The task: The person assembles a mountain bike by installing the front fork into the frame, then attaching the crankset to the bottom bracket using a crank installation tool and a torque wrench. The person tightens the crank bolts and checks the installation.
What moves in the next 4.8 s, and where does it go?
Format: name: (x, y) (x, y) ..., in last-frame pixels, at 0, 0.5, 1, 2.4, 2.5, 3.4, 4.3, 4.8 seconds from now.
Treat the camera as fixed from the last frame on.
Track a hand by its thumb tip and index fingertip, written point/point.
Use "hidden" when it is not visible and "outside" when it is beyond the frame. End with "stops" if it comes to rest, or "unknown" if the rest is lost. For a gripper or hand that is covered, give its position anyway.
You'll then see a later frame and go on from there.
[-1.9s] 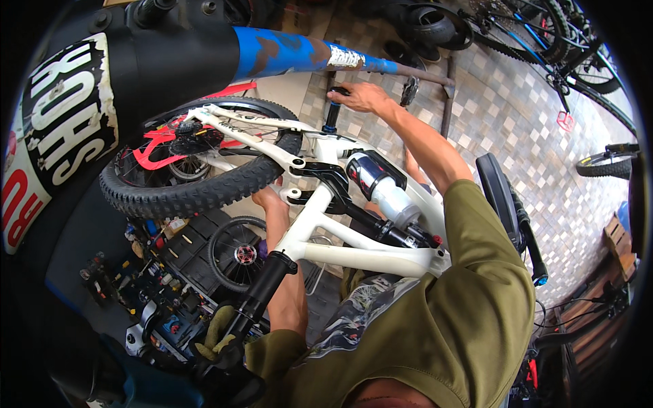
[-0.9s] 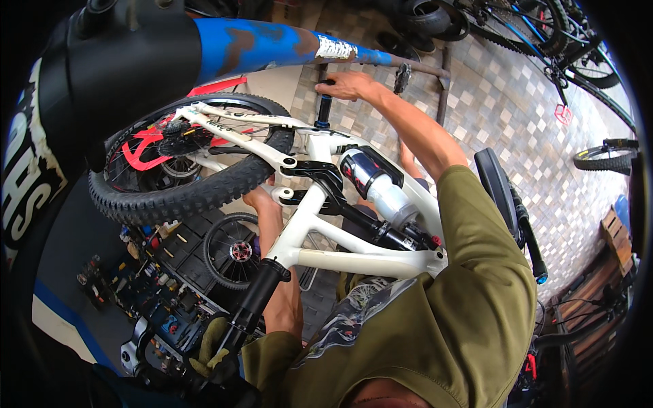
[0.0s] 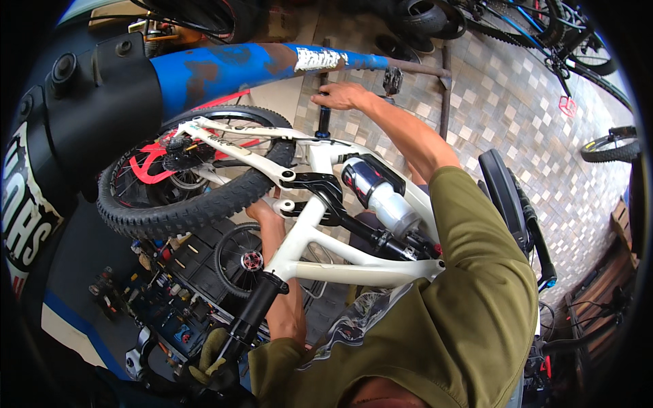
black crank arm with spindle and pedal: (339, 93) (342, 100) (340, 97) (366, 101) (369, 100) (369, 100) (364, 94) (371, 102)
right hand: (315, 103)/(323, 92) (314, 106)/(318, 95) (314, 109)/(317, 98) (341, 102)/(345, 93) (343, 100)/(347, 91) (344, 99)/(351, 91) (342, 81)/(336, 88) (405, 51)/(410, 70)

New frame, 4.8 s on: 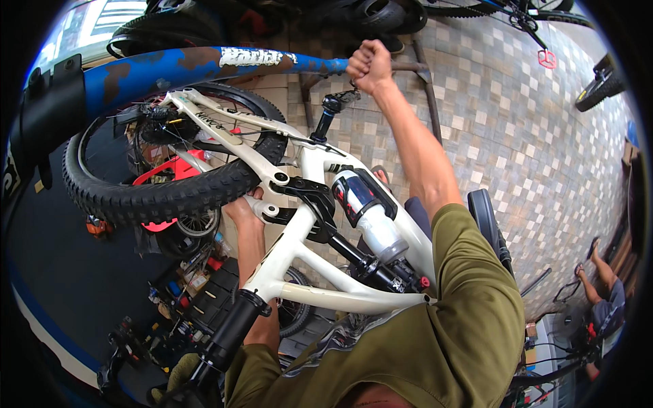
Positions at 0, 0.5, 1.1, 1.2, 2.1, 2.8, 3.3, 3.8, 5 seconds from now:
black crank arm with spindle and pedal: (344, 97) (334, 113) (335, 113) (333, 114) (345, 124) (343, 125) (326, 116) (325, 123) (321, 124)
left hand: (227, 179)/(238, 175) (228, 179)/(237, 177) (230, 179)/(237, 177) (230, 178)/(237, 177) (231, 175)/(238, 171) (234, 175)/(240, 171) (234, 173)/(239, 170) (242, 191)/(244, 189) (252, 203)/(256, 198)
right hand: (363, 39)/(374, 55) (328, 69)/(339, 80) (337, 62)/(346, 74) (330, 69)/(339, 81) (326, 141)/(329, 122) (342, 140)/(327, 122) (335, 128)/(315, 116) (331, 129)/(314, 126) (340, 127)/(324, 123)

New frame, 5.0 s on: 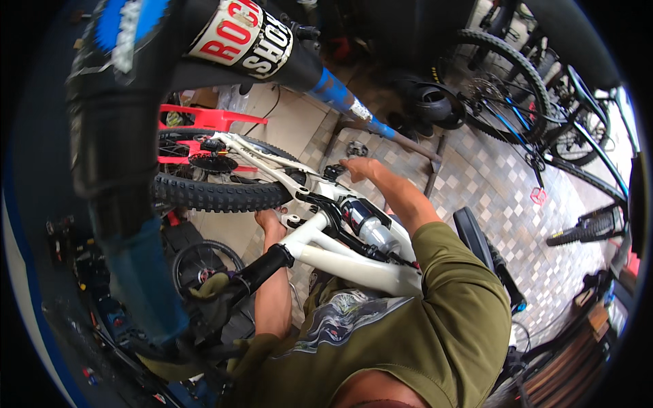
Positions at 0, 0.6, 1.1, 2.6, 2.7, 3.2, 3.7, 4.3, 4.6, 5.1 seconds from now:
left hand: (262, 196)/(267, 194) (244, 227)/(255, 224) (222, 280)/(225, 279) (161, 309)/(166, 302) (161, 315)/(165, 312) (167, 328)/(170, 328) (171, 329)/(173, 326) (166, 328)/(169, 330) (157, 313)/(159, 313) (148, 303)/(150, 302)
right hand: (354, 177)/(344, 166) (350, 274)/(363, 263) (237, 296)/(233, 282) (148, 287)/(150, 289) (148, 290)/(151, 292) (142, 279)/(145, 283) (141, 275)/(143, 278) (145, 276)/(146, 278) (149, 275)/(149, 279) (145, 272)/(145, 273)

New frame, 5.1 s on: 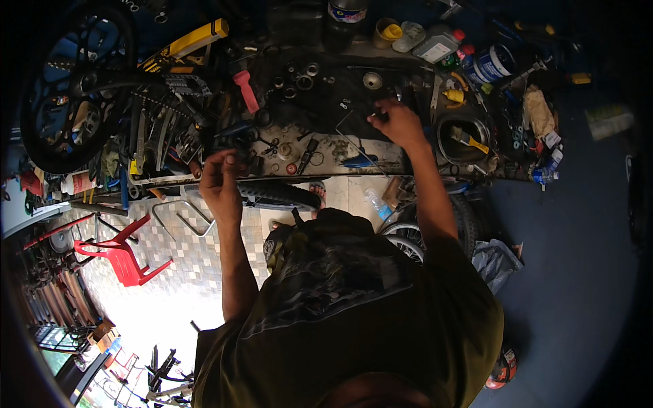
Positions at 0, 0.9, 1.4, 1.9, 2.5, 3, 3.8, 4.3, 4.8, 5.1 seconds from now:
thin black spacer ring: (381, 115) (325, 100) (213, 329) (260, 388) (229, 388) (224, 384) (233, 382) (234, 381) hidden hidden
left hand: (228, 158)/(232, 153) (231, 198)/(232, 186) (218, 336)/(219, 331) (264, 391)/(265, 389) (231, 388)/(234, 388) (233, 403)/(234, 405) (251, 406)/outside stops
right hand: (372, 120)/(378, 104) (330, 104)/(329, 83) (216, 327)/(202, 326) (258, 390)/(254, 381) (230, 388)/(224, 390) (227, 386)/(223, 383) (235, 382)/(230, 380) (235, 382)/(232, 380) (238, 383)/(231, 378) (238, 369)/(229, 363)

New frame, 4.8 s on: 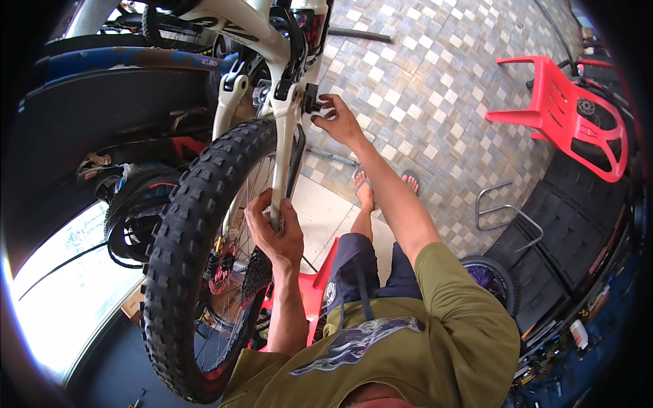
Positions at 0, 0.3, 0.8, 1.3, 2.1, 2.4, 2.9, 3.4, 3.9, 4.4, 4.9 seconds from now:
left hand: (285, 202)/(269, 195) (288, 196)/(273, 187) (290, 191)/(273, 181) (290, 237)/(267, 226) (290, 238)/(281, 232) (294, 242)/(290, 251) (302, 245)/(293, 258) (295, 241)/(289, 256) (319, 240)/(310, 235) (446, 243)/(434, 230) (456, 312)/(456, 301)
right hand: (312, 119)/(321, 99) (348, 152)/(360, 127) (392, 209)/(399, 188) (411, 235)/(412, 212) (176, 118)/(170, 110) (178, 88)/(179, 82) (194, 87)/(195, 81) (183, 88)/(185, 79) (328, 196)/(326, 162) (523, 276)/(532, 264) (464, 345)/(471, 343)

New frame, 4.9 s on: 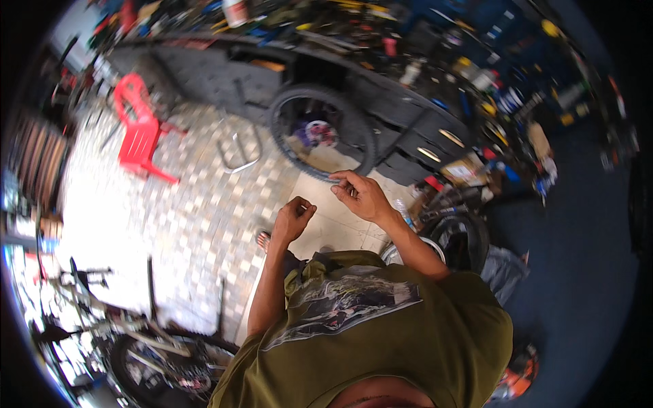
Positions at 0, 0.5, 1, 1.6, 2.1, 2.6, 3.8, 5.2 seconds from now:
black crank arm with chainring and pedal: hidden hidden hidden hidden hidden outside outside (202, 270)
left hand: (315, 207)/(307, 209) (391, 150)/(385, 145) (358, 5)/(360, 10) (378, 19)/(375, 20) outside outside outside (217, 260)/(211, 252)
right hand: (338, 190)/(337, 178) (437, 198)/(440, 191) (445, 125)/(446, 118) (458, 124)/(458, 122) (462, 98)/(461, 95) (453, 103)/(452, 92) (437, 52)/(433, 34) (249, 190)/(226, 183)

